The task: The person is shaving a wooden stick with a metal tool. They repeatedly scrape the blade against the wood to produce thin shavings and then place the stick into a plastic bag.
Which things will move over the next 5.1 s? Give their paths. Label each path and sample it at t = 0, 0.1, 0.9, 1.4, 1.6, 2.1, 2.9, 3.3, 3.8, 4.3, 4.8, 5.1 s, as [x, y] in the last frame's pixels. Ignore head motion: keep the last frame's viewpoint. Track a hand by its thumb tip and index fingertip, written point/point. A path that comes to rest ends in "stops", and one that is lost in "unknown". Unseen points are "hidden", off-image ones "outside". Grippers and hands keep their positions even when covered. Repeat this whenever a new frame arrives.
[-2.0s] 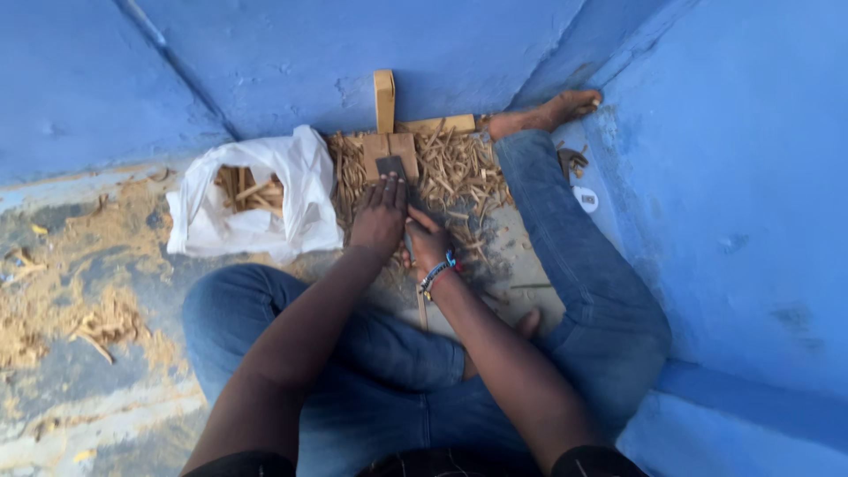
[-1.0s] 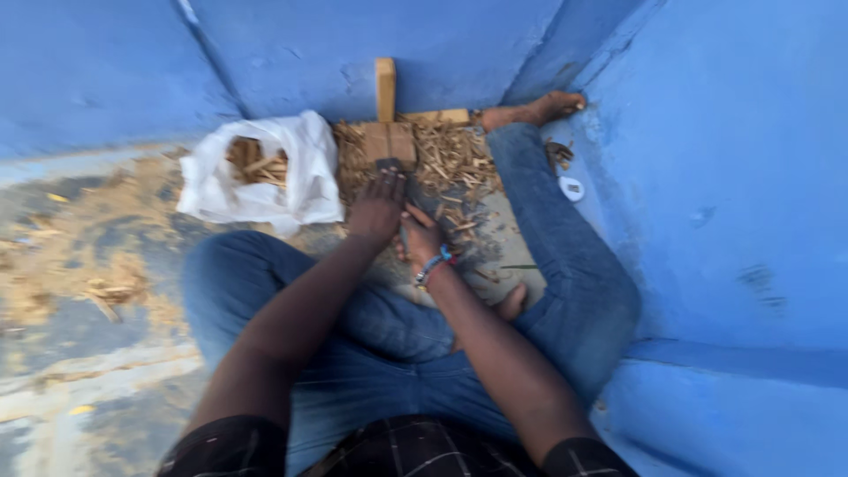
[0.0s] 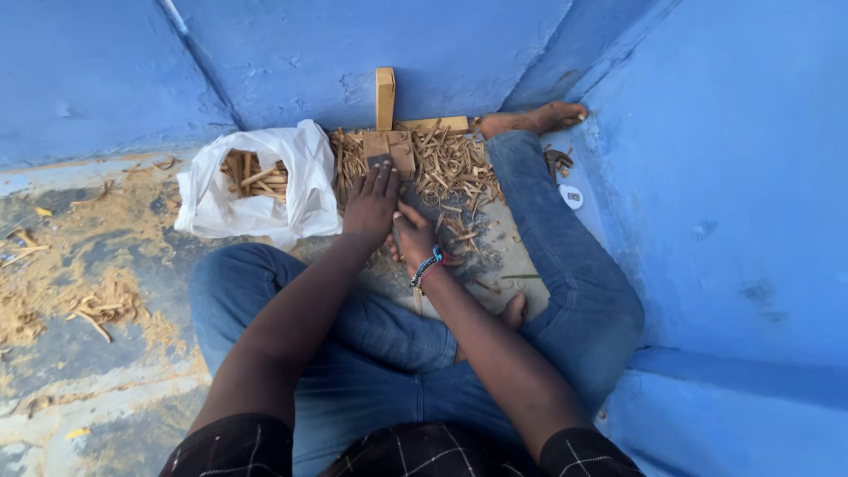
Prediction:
wide flat metal chisel: [390, 201] [388, 207] [391, 199] [393, 174] [442, 162] [490, 191] [510, 178] [496, 180] [474, 184] [465, 196] [423, 212] [419, 215]
thin wooden stick: [387, 143] [387, 143] hidden hidden hidden hidden hidden hidden [405, 162] [354, 154] [371, 157] [375, 149]
left hand: [394, 203]/[391, 167] [395, 209]/[392, 174] [394, 202]/[392, 168] [375, 187]/[373, 150] [386, 185]/[384, 156] [416, 171]/[420, 148] [420, 159]/[427, 148] [376, 167]/[370, 167] [394, 177]/[388, 175] [353, 166]/[343, 171] [372, 172]/[358, 174] [369, 174]/[368, 167]
right hand: [394, 214]/[392, 202] [394, 216]/[390, 205] [398, 207]/[393, 200] [402, 179]/[398, 170] [447, 180]/[447, 169] [496, 202]/[494, 191] [512, 191]/[510, 180] [501, 188]/[498, 177] [476, 197]/[474, 185] [468, 208]/[467, 196] [427, 227]/[427, 214] [420, 228]/[419, 215]

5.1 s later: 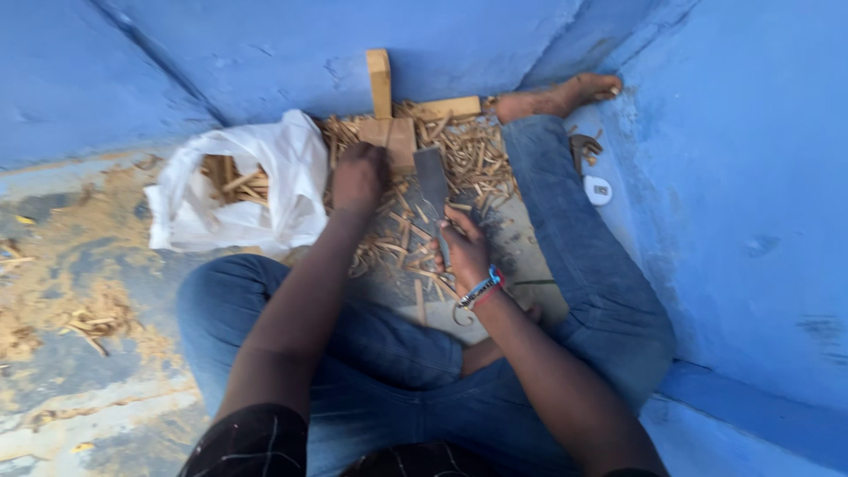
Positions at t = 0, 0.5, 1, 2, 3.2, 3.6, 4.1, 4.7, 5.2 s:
wide flat metal chisel: [439, 209] [422, 197] [414, 213] [396, 195] [442, 161] [440, 142] [418, 143] [461, 148] [434, 169]
thin wooden stick: [388, 135] [383, 138] [384, 134] [383, 130] [383, 145] [401, 179] [392, 187] [408, 176] [399, 136]
left hand: [383, 163]/[382, 154] [378, 168]/[384, 157] [376, 171]/[386, 150] [380, 167]/[387, 143] [368, 161]/[374, 146] [388, 182]/[395, 177] [386, 193]/[391, 181] [388, 208]/[389, 187] [393, 166]/[394, 160]
right hand: [440, 224]/[439, 208] [424, 215]/[426, 197] [421, 230]/[418, 214] [400, 207]/[399, 192] [438, 182]/[444, 168] [418, 172]/[421, 151] [410, 182]/[412, 171] [439, 170]/[441, 167] [421, 193]/[418, 185]

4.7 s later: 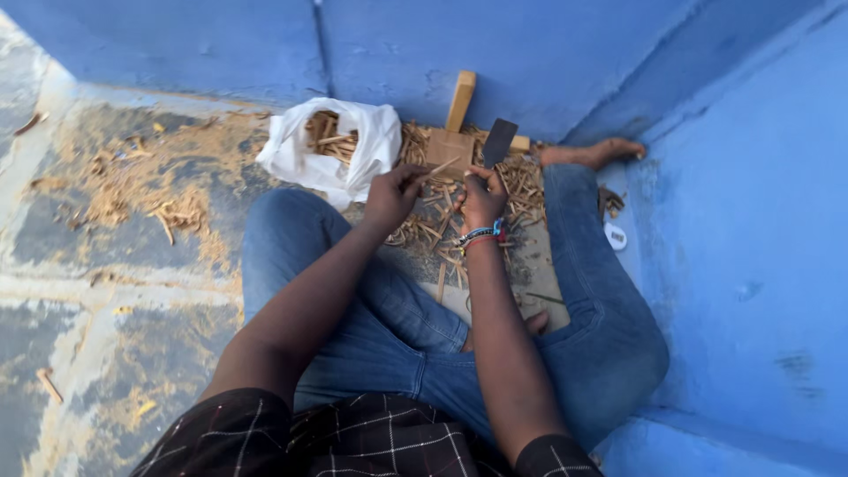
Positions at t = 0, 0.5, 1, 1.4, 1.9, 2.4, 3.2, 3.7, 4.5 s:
wide flat metal chisel: [489, 162] [463, 178] [453, 189] [443, 197] [440, 184] [432, 186] [442, 163] [439, 163] [432, 162]
thin wooden stick: [441, 168] [443, 144] [436, 145] [437, 144] hidden hidden [431, 156] [416, 162] [413, 146]
left hand: [418, 189]/[424, 173] [431, 165]/[433, 161] [428, 172]/[436, 159] [425, 169]/[427, 135] [425, 169]/[422, 131] [421, 167]/[420, 136] [406, 144]/[413, 133] [398, 143]/[402, 132] [414, 151]/[417, 147]
right hand: [467, 175]/[469, 173] [447, 194]/[447, 188] [444, 204]/[462, 190] [439, 214]/[447, 201] [434, 199]/[441, 189] [431, 198]/[437, 188] [444, 170]/[443, 165] [431, 168]/[430, 174] [426, 164]/[418, 170]

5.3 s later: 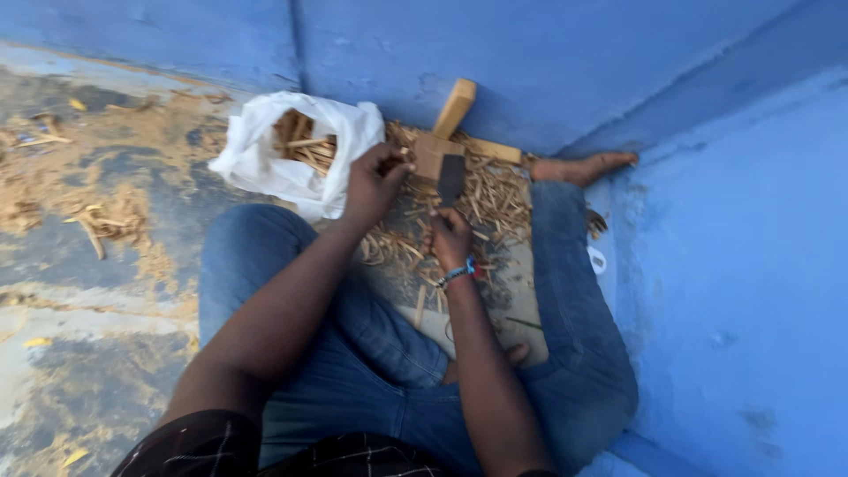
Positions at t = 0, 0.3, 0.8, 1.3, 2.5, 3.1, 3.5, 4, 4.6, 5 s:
wide flat metal chisel: [448, 200] [447, 196] [444, 194] [457, 197] [479, 182] [575, 251] [582, 253] [547, 265] [524, 273] [525, 264]
thin wooden stick: [405, 158] [408, 155] [402, 166] [330, 134] hidden hidden hidden hidden hidden hidden
thin wooden stick: hidden hidden hidden hidden hidden hidden hidden hidden [417, 281] [439, 279]
left hand: [409, 170]/[401, 164] [418, 169]/[413, 153] [391, 152]/[400, 150] [320, 138]/[328, 126] [373, 173]/[377, 153] [441, 245]/[443, 238] [436, 274]/[425, 260] [424, 268]/[428, 264] [417, 272]/[422, 271] [437, 277]/[451, 263]
right hand: [435, 214]/[434, 219] [434, 209]/[432, 215] [428, 208]/[425, 214] [442, 209]/[441, 213] [466, 202]/[472, 186] [548, 266]/[570, 253] [559, 267]/[568, 258] [534, 276]/[546, 265] [516, 275]/[526, 265] [519, 268]/[526, 257]

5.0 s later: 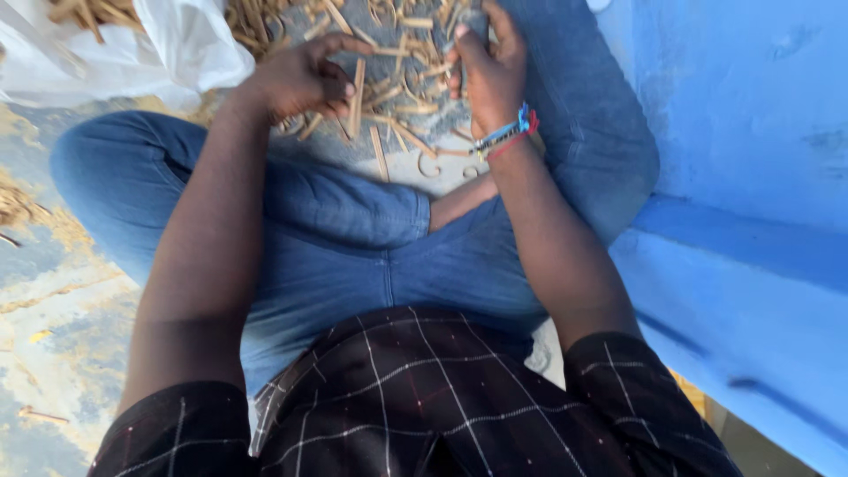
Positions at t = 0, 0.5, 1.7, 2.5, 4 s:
wide flat metal chisel: [470, 16] outside [414, 29] [345, 1] outside
thin wooden stick: [358, 98] [371, 107] hidden outside hidden
left hand: [351, 97]/[365, 65] [352, 79]/[357, 81] outside outside outside
right hand: [461, 27]/[470, 3] [453, 36]/[460, 15] [406, 65]/[415, 38] [351, 45]/[353, 15] [335, 7]/outside

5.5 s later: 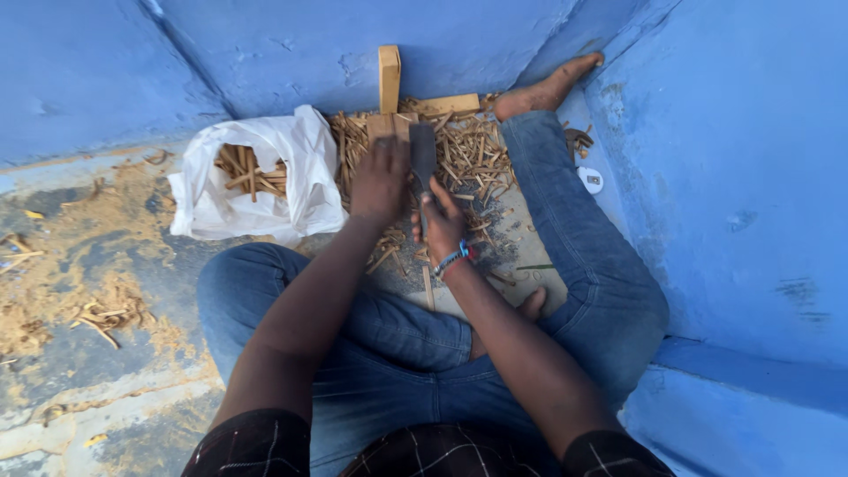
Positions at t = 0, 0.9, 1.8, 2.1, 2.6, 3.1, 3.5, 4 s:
wide flat metal chisel: [424, 179] [403, 163] [431, 198] [423, 199] [424, 197] [421, 196] [416, 196] [407, 194]
left hand: [403, 183]/[405, 141] [404, 156]/[405, 122] [388, 161]/[397, 142] [394, 156]/[397, 147] [388, 162]/[392, 144] [391, 164]/[390, 132] [417, 197]/[420, 161] [411, 199]/[412, 161]
right hand: [423, 200]/[430, 179] [408, 175]/[406, 159] [429, 213]/[434, 193] [424, 218]/[426, 198] [426, 216]/[429, 196] [425, 217]/[427, 197] [418, 217]/[416, 198] [413, 211]/[411, 196]

